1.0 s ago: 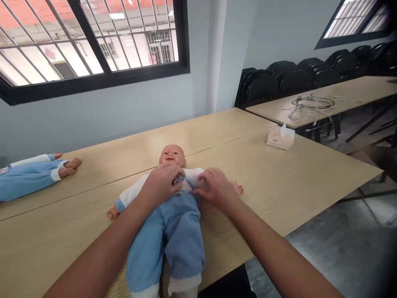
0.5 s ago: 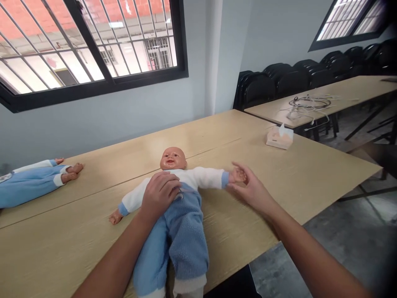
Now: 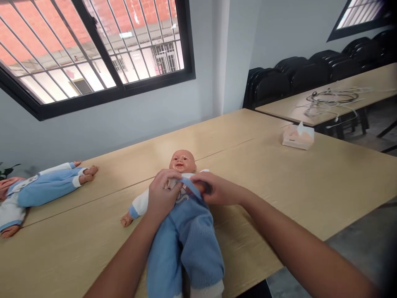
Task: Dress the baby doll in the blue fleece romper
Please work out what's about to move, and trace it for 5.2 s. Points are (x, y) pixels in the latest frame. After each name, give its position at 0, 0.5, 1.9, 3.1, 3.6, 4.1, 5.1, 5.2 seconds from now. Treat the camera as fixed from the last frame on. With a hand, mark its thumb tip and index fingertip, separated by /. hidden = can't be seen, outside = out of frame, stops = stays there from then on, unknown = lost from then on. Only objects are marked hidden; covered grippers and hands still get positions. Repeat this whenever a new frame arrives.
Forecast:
blue fleece romper: (184, 225) (184, 228) (188, 249) (181, 223) (186, 226) (179, 212) (184, 216) (184, 217)
left hand: (179, 178)/(180, 179) (195, 198)/(199, 186) (206, 222)/(210, 213) (178, 180)/(173, 172) (204, 198)/(199, 186) (241, 229)/(240, 225) (156, 273)/(161, 267) (158, 271)/(163, 267)
right hand: (200, 196)/(186, 186) (202, 176)/(199, 184) (203, 170)/(198, 172) (207, 179)/(210, 182) (209, 185)/(205, 187) (215, 193)/(207, 185) outside outside

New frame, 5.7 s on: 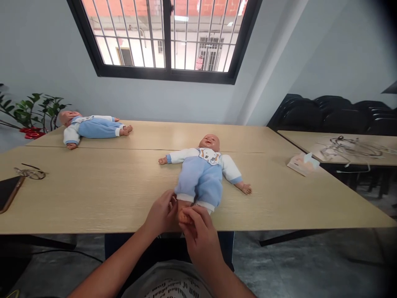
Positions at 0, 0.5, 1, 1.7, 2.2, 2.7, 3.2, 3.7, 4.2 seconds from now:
left hand: (177, 201)/(178, 200) (170, 214)/(170, 217) (192, 236)/(198, 226) (194, 242)/(191, 227) (196, 240)/(194, 227) (207, 246)/(204, 234) (208, 251)/(206, 240) (206, 250)/(201, 239) (206, 251)/(202, 238)
right hand: (186, 222)/(183, 210) (177, 224)/(172, 219) (211, 216)/(209, 210) (209, 219)/(208, 218) (205, 229)/(202, 234) (203, 215)/(205, 221) (223, 188)/(222, 180) (220, 169)/(223, 174) (223, 172)/(224, 175)

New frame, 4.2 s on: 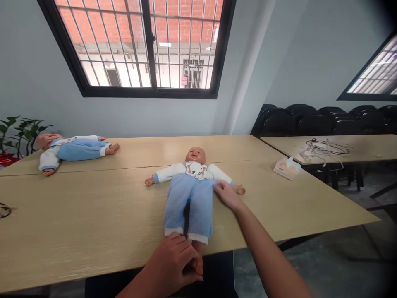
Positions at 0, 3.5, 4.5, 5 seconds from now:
baby doll: (193, 181) (249, 143) stops
baby doll: (68, 148) (72, 139) (122, 150) (160, 168)
blue fleece romper: (190, 193) (242, 144) stops
blue fleece romper: (78, 150) (80, 141) (128, 154) (165, 175)
left hand: (200, 279)/(194, 264) (114, 152)/(110, 151) (148, 184)/(150, 178) (158, 232)/(164, 225)
right hand: (213, 184)/(214, 187) (220, 158)/(219, 160) (218, 166)/(214, 168) (208, 167)/(205, 169)

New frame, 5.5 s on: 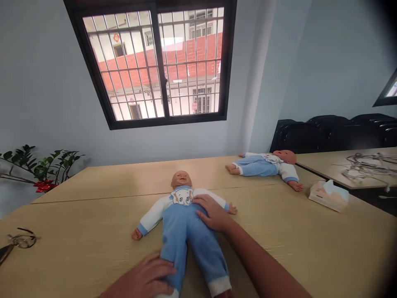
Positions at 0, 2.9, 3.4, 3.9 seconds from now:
baby doll: (184, 212) (191, 203) (188, 208) (187, 208)
blue fleece romper: (187, 228) (192, 212) (189, 221) (188, 224)
left hand: outside/(171, 277) (171, 222)/(172, 219) (172, 220)/(172, 221) (176, 228)/(177, 230)

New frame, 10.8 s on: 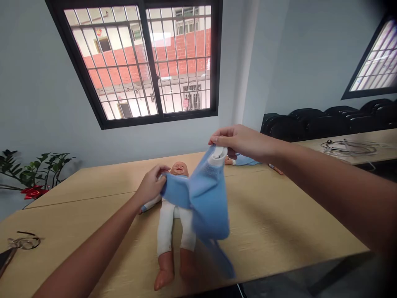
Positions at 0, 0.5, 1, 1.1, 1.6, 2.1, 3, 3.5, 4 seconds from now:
blue fleece romper: (205, 199) (190, 176) (196, 233) (196, 231) (191, 231) (190, 235) (193, 216) stops
left hand: (166, 175)/(170, 169) (154, 200)/(163, 198) (188, 207)/(193, 194) (190, 203)/(192, 184) (173, 191)/(175, 190) (164, 190)/(169, 192) (182, 204)/(185, 197) (177, 193)/(181, 193) (179, 198)/(186, 199)
right hand: (208, 138)/(212, 144) (219, 204)/(213, 208) unknown

